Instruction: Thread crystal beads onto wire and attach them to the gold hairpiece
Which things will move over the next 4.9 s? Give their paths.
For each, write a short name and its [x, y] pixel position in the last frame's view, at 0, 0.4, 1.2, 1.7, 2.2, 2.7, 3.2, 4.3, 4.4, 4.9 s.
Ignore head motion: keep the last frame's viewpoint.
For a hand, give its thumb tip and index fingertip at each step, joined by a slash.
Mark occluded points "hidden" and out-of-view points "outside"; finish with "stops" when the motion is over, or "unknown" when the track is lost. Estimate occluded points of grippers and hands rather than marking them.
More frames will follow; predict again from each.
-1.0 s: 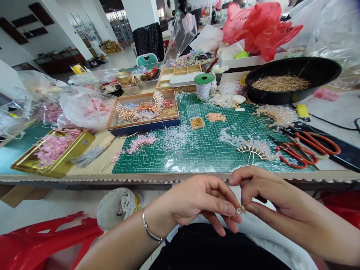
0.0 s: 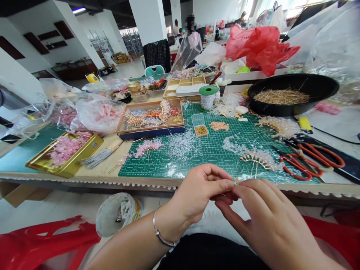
wire sprig with peach and clear crystal beads: [235, 181] [232, 180] [231, 184] [229, 179] [227, 175] [226, 175] [223, 175] [231, 199] [230, 197] [216, 174]
left hand: [243, 183]/[231, 181] [240, 182]/[228, 179] [236, 184]/[226, 182] [238, 179]/[226, 178] [229, 175]/[220, 174] [227, 174]/[219, 173] [225, 179]/[217, 177] [235, 201]/[231, 194] [236, 201]/[229, 192] [225, 178]/[213, 172]
right hand: [224, 199]/[228, 198] [229, 193]/[228, 194] [241, 183]/[229, 180] [220, 190]/[219, 174] [224, 194]/[228, 191] [227, 197]/[224, 204] [251, 207]/[242, 199] [228, 191]/[235, 202] [226, 189]/[233, 201] [227, 199]/[229, 209]

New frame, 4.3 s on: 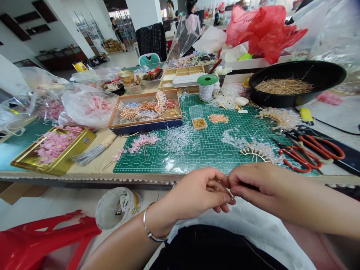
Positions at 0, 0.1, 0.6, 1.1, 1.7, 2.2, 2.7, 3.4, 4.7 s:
wire sprig with peach and clear crystal beads: [232, 197] [232, 196] [217, 171] [213, 169] [222, 171] [222, 173] [228, 179] [237, 189] [236, 193]
left hand: [237, 200]/[232, 192] [238, 200]/[231, 190] [227, 177]/[213, 169] [218, 173]/[200, 166] [227, 174]/[215, 164] [225, 176]/[218, 167] [236, 195]/[227, 180] [239, 199]/[237, 196] [233, 204]/[232, 206]
right hand: [230, 189]/[236, 199] [227, 187]/[234, 198] [228, 196]/[230, 207] [237, 214]/[216, 208] [247, 208]/[239, 202] [221, 185]/[222, 198] [225, 193]/[230, 202] [242, 196]/[241, 197] [235, 201]/[238, 209]

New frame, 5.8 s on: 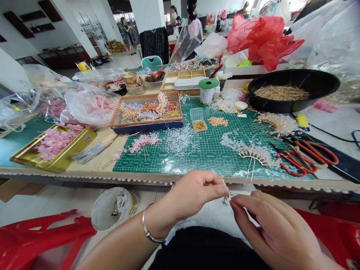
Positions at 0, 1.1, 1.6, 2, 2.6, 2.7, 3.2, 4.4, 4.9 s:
wire sprig with peach and clear crystal beads: [226, 195] [228, 227] [229, 208] [232, 202] [242, 192] [243, 192] [240, 201] [238, 210] [243, 202]
left hand: [235, 191]/[226, 198] [234, 238]/[221, 225] [217, 204]/[218, 209] [225, 196]/[217, 201] [231, 205]/[234, 207] [232, 198]/[232, 202] [254, 208]/[238, 205] [233, 198]/[231, 202] [247, 215]/[237, 215]
right hand: [237, 207]/[232, 204] [228, 216]/[233, 227] [221, 213]/[230, 221] [226, 203]/[232, 215] [241, 190]/[239, 195] [243, 191]/[240, 197] [249, 199]/[243, 202] [239, 206]/[235, 207] [242, 203]/[239, 205]

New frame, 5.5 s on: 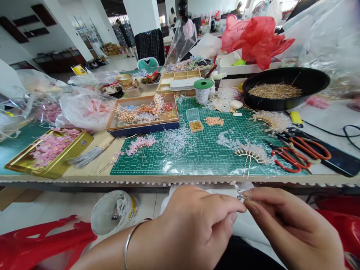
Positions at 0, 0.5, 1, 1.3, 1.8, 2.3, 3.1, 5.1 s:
wire sprig with peach and clear crystal beads: [240, 194] [242, 210] [243, 215] [243, 219] [245, 239] [249, 230] [220, 191] [218, 187]
left hand: [237, 217]/[248, 218] [229, 219]/[249, 231] [243, 206]/[231, 209] [238, 200]/[226, 203] [235, 220]/[231, 219] [245, 225]/[248, 227] [221, 197]/[220, 193] [222, 194]/[213, 196]
right hand: [249, 205]/[244, 200] [245, 214]/[241, 214] [245, 218]/[243, 217] [247, 222]/[246, 221] [246, 236]/[245, 236] [249, 214]/[239, 214] [220, 188]/[222, 195] [217, 189]/[221, 193]

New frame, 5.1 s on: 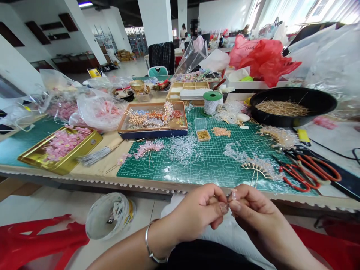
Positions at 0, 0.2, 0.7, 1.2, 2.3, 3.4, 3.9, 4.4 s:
wire sprig with peach and clear crystal beads: [231, 199] [232, 201] [236, 211] [197, 179] [171, 176] [159, 153] [152, 143] [189, 131]
left hand: [237, 206]/[225, 207] [240, 205]/[232, 208] [241, 211]/[243, 223] [192, 179]/[196, 180] [179, 191]/[181, 190] [172, 155]/[179, 160] [168, 146]/[173, 143] [203, 136]/[208, 135]
right hand: [231, 201]/[233, 205] [235, 195]/[231, 197] [237, 201]/[236, 203] [222, 206]/[216, 220] [192, 144]/[191, 142] [204, 110]/[202, 110] [207, 127]/[208, 131] [207, 137]/[208, 140]

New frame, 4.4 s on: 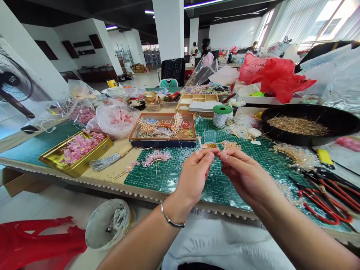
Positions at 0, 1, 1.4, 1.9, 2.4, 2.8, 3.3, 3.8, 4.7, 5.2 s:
wire sprig with peach and clear crystal beads: [201, 146] [226, 182] [225, 188] [228, 195] [232, 201] [232, 200] [213, 180] [231, 200] [224, 191] [226, 195]
left hand: [216, 153]/[220, 151] [231, 196]/[229, 198] [238, 210]/[235, 212] [238, 215]/[236, 217] [233, 212]/[233, 208] [234, 209]/[230, 207] [220, 187]/[223, 195] [236, 216]/[236, 211] [228, 209]/[225, 210] [230, 213]/[227, 217]
right hand: [220, 154]/[221, 156] [272, 214]/[266, 197] [238, 208]/[237, 215] [236, 210]/[242, 223] [237, 219]/[244, 224] [236, 212]/[246, 222] [238, 217]/[250, 229] [229, 210]/[239, 221] [236, 216]/[237, 221] [229, 210]/[234, 220]

